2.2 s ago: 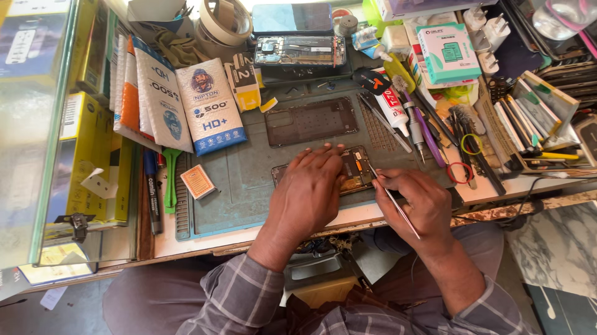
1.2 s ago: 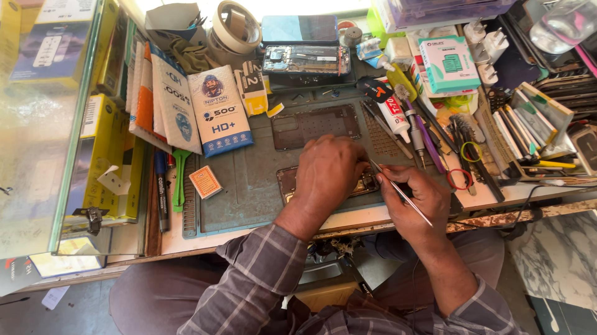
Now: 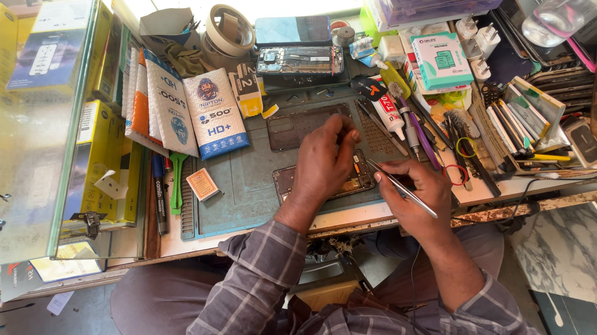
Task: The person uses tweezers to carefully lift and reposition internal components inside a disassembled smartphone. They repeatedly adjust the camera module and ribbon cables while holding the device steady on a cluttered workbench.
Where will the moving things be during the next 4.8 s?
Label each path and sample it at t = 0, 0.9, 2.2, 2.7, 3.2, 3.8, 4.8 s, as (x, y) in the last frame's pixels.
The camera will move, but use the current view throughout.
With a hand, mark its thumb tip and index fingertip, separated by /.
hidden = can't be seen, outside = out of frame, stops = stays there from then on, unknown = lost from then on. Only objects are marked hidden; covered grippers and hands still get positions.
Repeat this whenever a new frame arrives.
opened smartphone with exposed battery and orange ribbon cable: (325, 180) (325, 180) (325, 180) (325, 180) (325, 180) (313, 181) (311, 182)
silver metal tweezers: (404, 189) (417, 197) (417, 195) (414, 193) (416, 184) (404, 192) (373, 200)
left hand: (354, 133)/(349, 135) (363, 167)/(362, 164) (344, 263)/(316, 263) (207, 194)/(219, 182) (271, 209)/(254, 174) (281, 210)/(267, 164) (293, 214)/(272, 162)
right hand: (379, 177)/(386, 168) (387, 177)/(391, 173) (389, 178)/(393, 171) (385, 180)/(390, 173) (390, 182)/(388, 171) (387, 196)/(380, 173) (380, 204)/(373, 196)

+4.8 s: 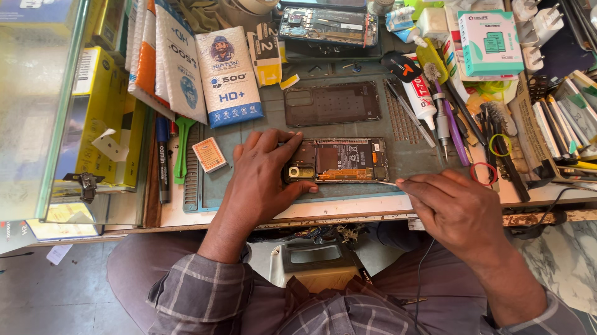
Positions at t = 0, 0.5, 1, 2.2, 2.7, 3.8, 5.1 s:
silver metal tweezers: (403, 187) (391, 185) (363, 187) (366, 187) (365, 186) (356, 183) (357, 186)
right hand: (410, 192)/(404, 183) (400, 193)/(391, 182) (377, 199)/(367, 184) (378, 198)/(368, 183) (379, 193)/(365, 182) (377, 195)/(358, 182) (373, 195)/(360, 185)

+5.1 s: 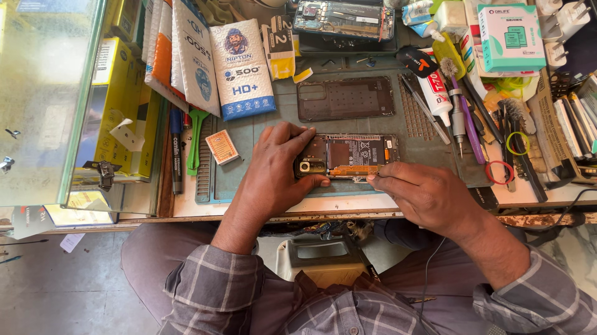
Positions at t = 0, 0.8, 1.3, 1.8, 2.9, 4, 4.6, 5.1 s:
silver metal tweezers: (371, 181) (385, 185) (374, 199) (360, 191) (403, 191) (492, 200) (395, 221) (393, 217)
left hand: (326, 184)/(313, 128) (326, 185)/(311, 129) (326, 185)/(309, 128) (325, 187)/(309, 132) (324, 187)/(308, 130) (326, 186)/(311, 130) (367, 226)/(367, 186) (347, 202)/(348, 196)
right hand: (388, 191)/(374, 180) (378, 190)/(380, 180) (357, 188)/(360, 178) (357, 187)/(367, 170) (372, 188)/(392, 176) (465, 176)/(469, 172) (373, 204)/(372, 198) (373, 212)/(362, 198)

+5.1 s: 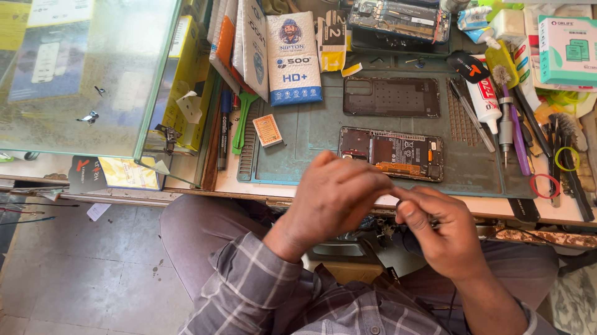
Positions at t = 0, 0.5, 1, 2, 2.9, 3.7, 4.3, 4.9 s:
opened smartphone with exposed battery and orange ribbon cable: (391, 154) (391, 154) (391, 154) (398, 154) (389, 201) (391, 158) (373, 247) (384, 163)
silver metal tweezers: (424, 216) (430, 220) (450, 208) (486, 225) (463, 217) (475, 162) (463, 231) (445, 147)
left hand: (384, 194)/(387, 188) (174, 125)/(159, 126) (39, 114)/(42, 102) (382, 181)/(403, 117) (378, 182)/(366, 145) (373, 139)/(365, 126) (362, 225)/(364, 206) (369, 146)/(356, 123)
right hand: (405, 209)/(394, 195) (403, 209)/(398, 199) (424, 212)/(424, 176) (464, 207)/(469, 195) (427, 218)/(436, 201) (432, 166)/(450, 140) (471, 230)/(465, 189) (441, 152)/(432, 130)

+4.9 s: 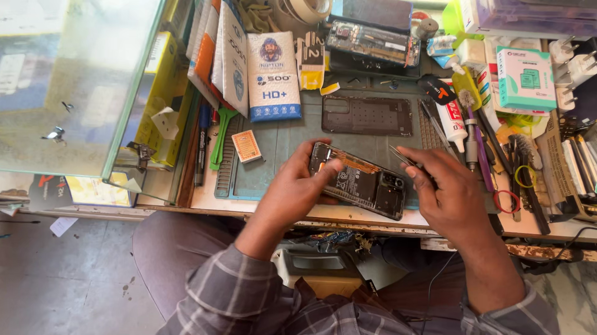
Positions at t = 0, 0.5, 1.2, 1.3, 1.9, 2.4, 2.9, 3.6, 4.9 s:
silver metal tweezers: (414, 166) (404, 167) (421, 183) (423, 182) (416, 180) (419, 179) (412, 179) (420, 175) (420, 179)
left hand: (342, 164)/(331, 140) (335, 203)/(317, 136) (344, 206)/(323, 142) (345, 209)/(326, 144) (355, 207)/(325, 146) stops
right hand: (410, 170)/(401, 149) (401, 170)/(392, 149) (427, 189)/(421, 174) (426, 190)/(421, 177) (427, 190)/(419, 177) (426, 186)/(419, 173) (421, 188)/(413, 178) (420, 180)/(416, 169) (424, 185)/(417, 174)

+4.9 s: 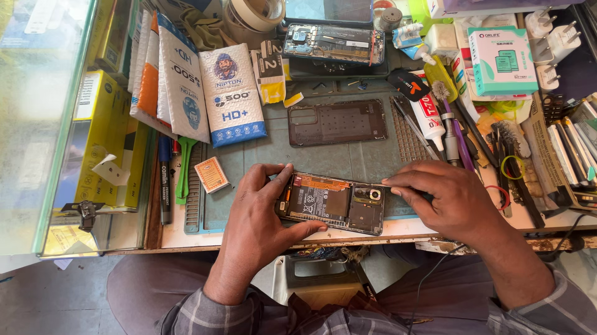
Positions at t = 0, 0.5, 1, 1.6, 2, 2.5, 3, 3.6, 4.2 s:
silver metal tweezers: (392, 187) (385, 186) (386, 181) (351, 221) (352, 194) (337, 171) (333, 172) (329, 172) (335, 167)
left hand: (321, 230)/(286, 165) (322, 229)/(287, 164) (323, 228)/(288, 164) (341, 236)/(326, 205) (262, 189)/(262, 196) (306, 218)/(276, 169) (311, 230)/(282, 176) stops
right hand: (396, 193)/(388, 182) (401, 193)/(385, 183) (390, 187)/(383, 176) (359, 228)/(353, 210) (355, 209)/(351, 189) (344, 176)/(338, 168) (346, 177)/(339, 167) (346, 175)/(330, 169) (341, 171)/(334, 163)

